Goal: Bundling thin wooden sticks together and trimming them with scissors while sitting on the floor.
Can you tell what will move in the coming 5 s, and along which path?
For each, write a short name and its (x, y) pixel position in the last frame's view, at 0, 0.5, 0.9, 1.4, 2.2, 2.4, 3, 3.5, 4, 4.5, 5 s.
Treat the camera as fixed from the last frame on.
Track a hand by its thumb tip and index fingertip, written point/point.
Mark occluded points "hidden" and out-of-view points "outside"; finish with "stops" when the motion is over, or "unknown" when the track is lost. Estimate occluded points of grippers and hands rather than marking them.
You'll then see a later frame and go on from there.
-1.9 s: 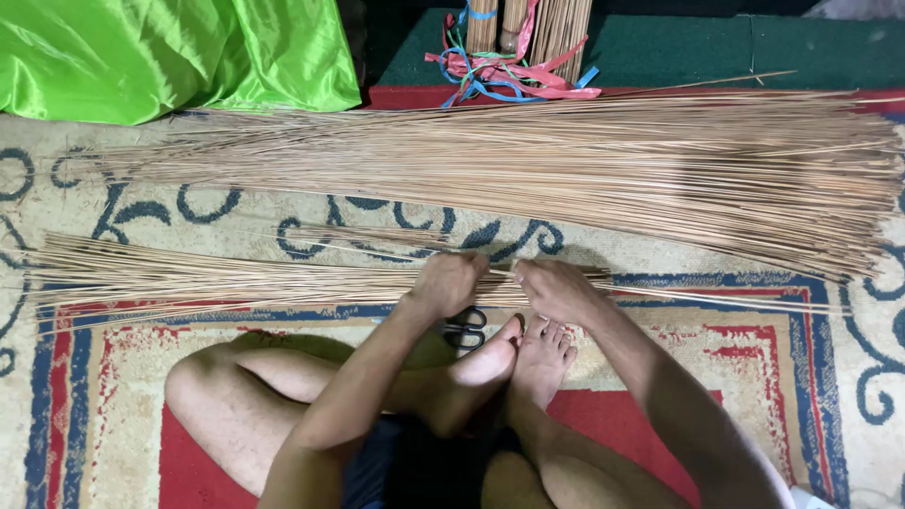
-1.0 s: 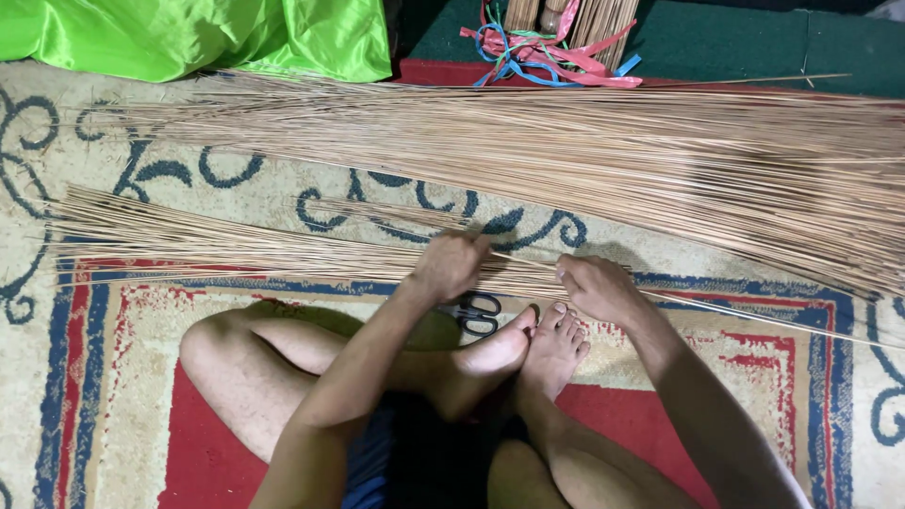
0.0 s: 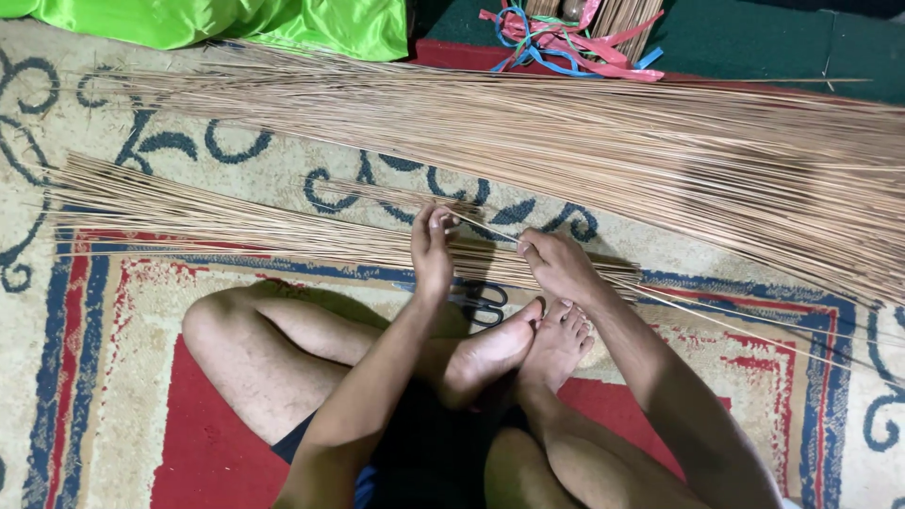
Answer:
black-handled scissors: (471, 301) (471, 301) (471, 310) (529, 305) (452, 211) (451, 210) (454, 206) (465, 200) (470, 240) (462, 289) (473, 295)
long thin wooden stick: (639, 288) (630, 298) (625, 303) (617, 292) (595, 307) (592, 305) (589, 303) (604, 307) (588, 306) (601, 338) (614, 306)
left hand: (432, 223)/(435, 206) (418, 206)/(430, 194) (414, 215)/(426, 207) (415, 209)/(430, 203) (428, 212)/(442, 215) (426, 211)/(441, 216) (422, 210)/(441, 216) (426, 209)/(442, 210) (414, 232)/(430, 226) (380, 244)/(392, 234) (365, 212)/(296, 209)
right hand: (523, 250)/(521, 256) (519, 258)/(517, 229) (484, 319)/(490, 307) (548, 326)/(546, 329) (463, 238)/(495, 219) (461, 235)/(493, 213) (478, 226)/(502, 208) (499, 213)/(509, 204) (491, 247)/(492, 235) (481, 294)/(483, 285) (506, 274)/(506, 281)

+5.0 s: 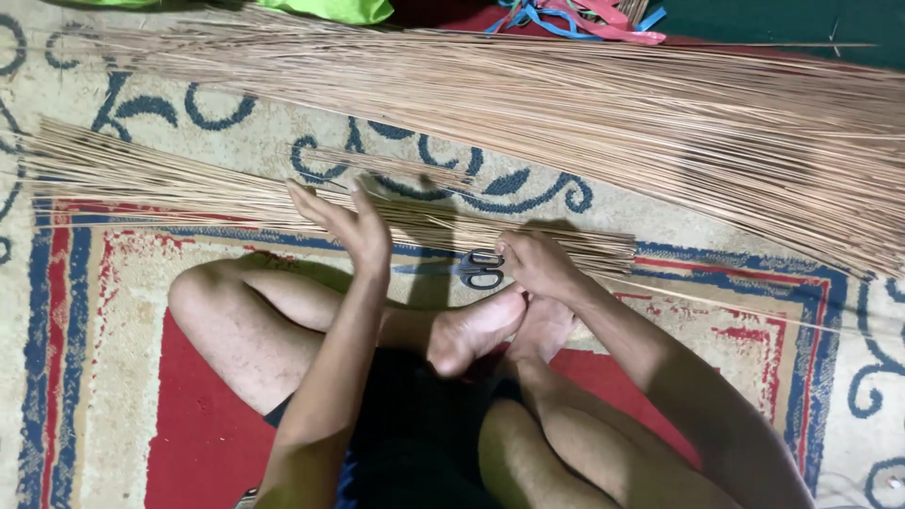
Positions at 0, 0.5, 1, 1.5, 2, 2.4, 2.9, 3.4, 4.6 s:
long thin wooden stick: (611, 280) (587, 246) (564, 234) (465, 214) (371, 202) (348, 203) (345, 204) hidden hidden
left hand: (356, 184)/(285, 180) (435, 222)/(443, 222) (483, 236)/(492, 230) (410, 219)/(416, 209) (409, 221)/(416, 220) (427, 224)/(433, 218) (440, 233)/(437, 225) (408, 169)/(407, 161) (378, 91)/(378, 90)
right hand: (502, 248)/(502, 255) (525, 242)/(522, 245) (514, 239)/(511, 238) (549, 238)/(550, 240) (571, 241)/(567, 238) (620, 254)/(614, 248) (614, 247)/(616, 237) (517, 171)/(518, 160) (462, 112)/(463, 96)

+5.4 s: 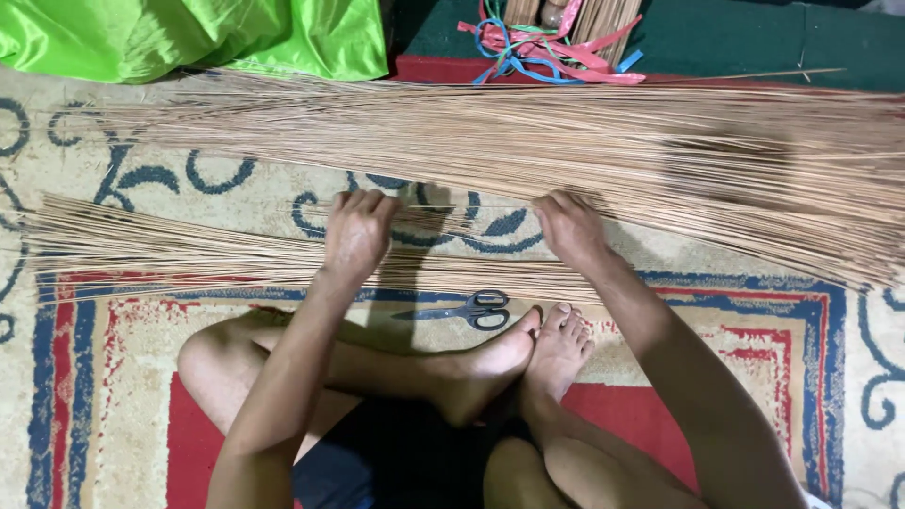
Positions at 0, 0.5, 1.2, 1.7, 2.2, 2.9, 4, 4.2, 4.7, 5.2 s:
long thin wooden stick: (474, 201) (430, 241) (408, 242) (357, 246) (359, 254) (373, 266) (376, 272) (374, 271) stops
left hand: (393, 210)/(395, 213) (490, 241)/(497, 243) (481, 254)/(489, 255) (423, 250)/(431, 248) (521, 263)/(524, 264) (532, 282)/(540, 277) (531, 260)/(535, 255) (529, 257)/(533, 252) (532, 255)/(536, 261) (533, 257)/(527, 267)
right hand: (536, 209)/(536, 208) (514, 243)/(512, 237) (517, 256)/(514, 246) (574, 261)/(570, 253) (598, 269)/(594, 260) (631, 297)/(627, 288) (654, 239)/(673, 227) (653, 240)/(668, 228) stops

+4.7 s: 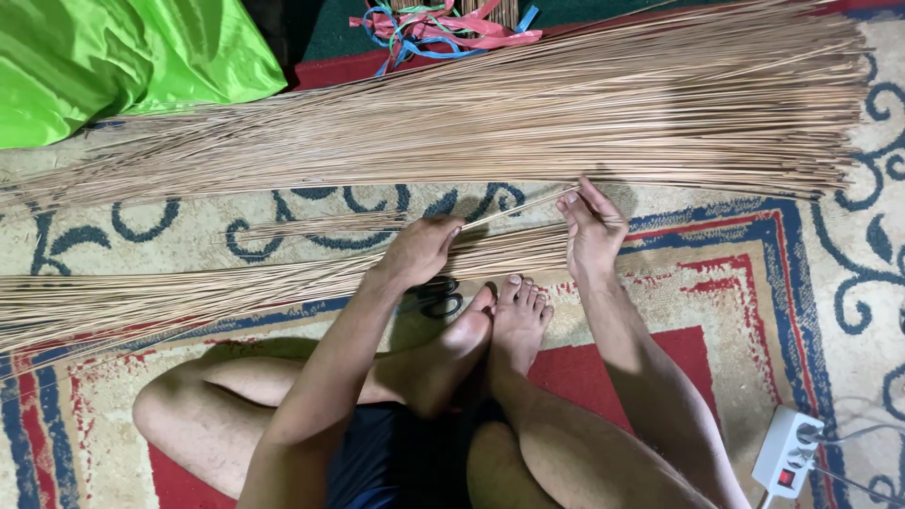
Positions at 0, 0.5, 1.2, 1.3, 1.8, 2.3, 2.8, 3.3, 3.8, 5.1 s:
long thin wooden stick: (297, 280) (296, 278) (295, 270) (298, 261) (356, 244) (430, 235) (506, 233) (572, 237) (578, 243) (587, 258)
left hand: (455, 234)/(462, 239) (458, 236)/(457, 247) (470, 258)/(470, 262) (469, 254)/(475, 247) (424, 259)/(433, 256) (395, 259)/(397, 254) (402, 269)/(410, 252) (437, 265)/(444, 255) (433, 277)/(437, 265) (387, 243)/(394, 227)
right hand: (567, 198)/(585, 179) (573, 198)/(587, 183) (493, 238)/(490, 214) (497, 248)/(497, 246) (532, 240)/(532, 243) (545, 237)/(542, 235) (525, 244)/(524, 244) (484, 254)/(483, 253) (479, 260)/(480, 262) (434, 259)/(432, 265)

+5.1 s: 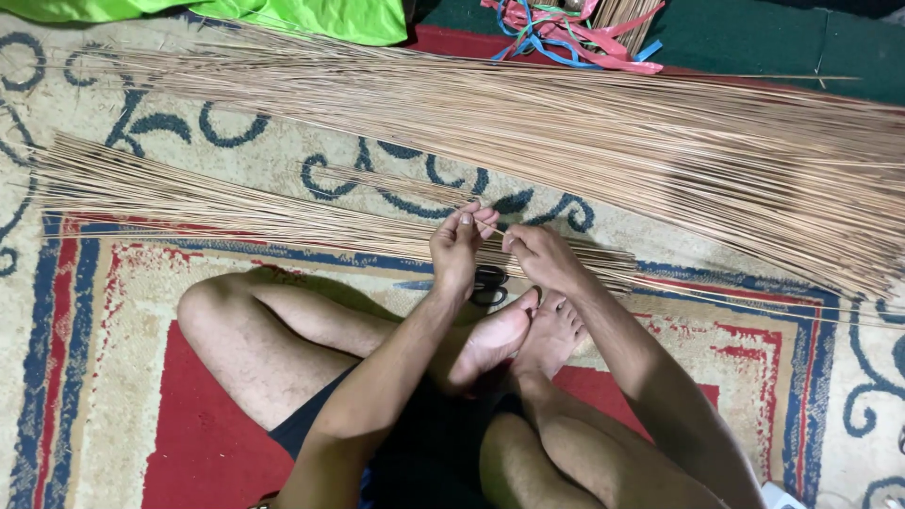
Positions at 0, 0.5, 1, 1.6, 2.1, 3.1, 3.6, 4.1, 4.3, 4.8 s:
black-handled scissors: (475, 287) (473, 287) (508, 295) (494, 238) (479, 239) (481, 234) (491, 230) (460, 286) (458, 293) (458, 293)
long thin wooden stick: (662, 287) (650, 291) (648, 282) (643, 295) (640, 296) (653, 313) (659, 318) (636, 337) (629, 342) (624, 298)
short thin stick tip: hidden hidden hidden hidden hidden (434, 164) (449, 165) (434, 128) stops
left hand: (466, 217)/(477, 204) (444, 213)/(455, 203) (426, 201)/(436, 189) (439, 223)/(449, 211) (444, 229)/(454, 212) (447, 231)/(461, 230) (462, 232)/(472, 231) (409, 254)/(423, 244) (390, 249)/(402, 241) (339, 201)/(300, 205)
right hand: (510, 245)/(505, 250) (491, 291)/(488, 280) (528, 328)/(545, 318) (517, 280)/(544, 257) (499, 276)/(524, 249) (504, 268)/(526, 253) (512, 249)/(527, 234) (469, 299)/(486, 282) (477, 289)/(488, 283) (525, 263)/(525, 271)

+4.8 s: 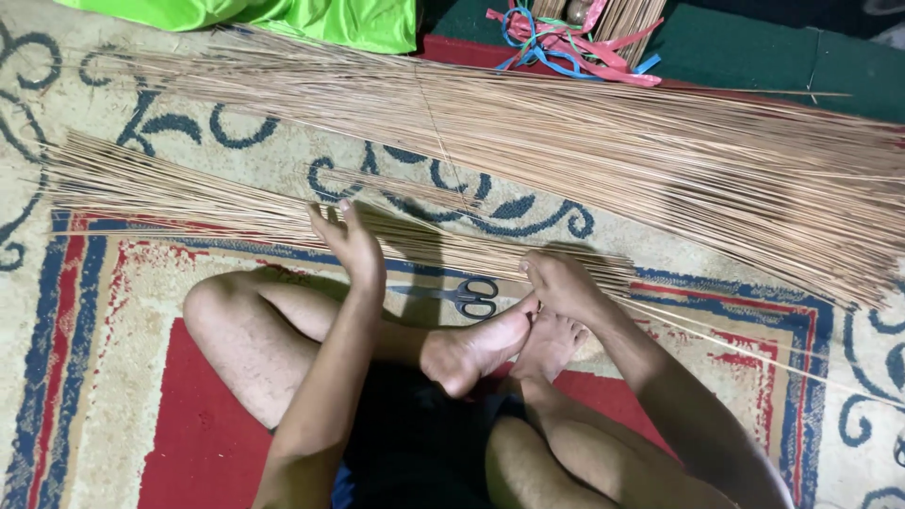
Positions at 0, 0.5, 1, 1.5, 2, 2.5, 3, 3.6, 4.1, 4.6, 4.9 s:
long thin wooden stick: (622, 303) (595, 266) (561, 260) (450, 233) (375, 219) (359, 217) (350, 214) hidden hidden hidden hidden
short thin stick tip: (440, 139) (440, 139) (440, 139) (440, 139) (440, 139) (440, 139) (440, 139) (442, 163) (425, 192) hidden hidden
left hand: (344, 203)/(306, 206) (454, 265)/(452, 271) (478, 261)/(487, 254) (439, 256)/(445, 251) (413, 247)/(422, 244) (443, 248)/(451, 245) (463, 256)/(461, 251) (447, 172)/(443, 171) (453, 201)/(449, 195) (431, 145)/(430, 147) (431, 141)/(432, 141)
right hand: (525, 267)/(525, 275) (519, 268)/(518, 266) (511, 263)/(514, 264) (548, 266)/(545, 262) (568, 265)/(567, 264) (611, 273)/(608, 271) (606, 274)/(611, 262) (489, 230)/(492, 219) (501, 193)/(505, 185) (493, 178)/(497, 170) (497, 159)/(500, 142)

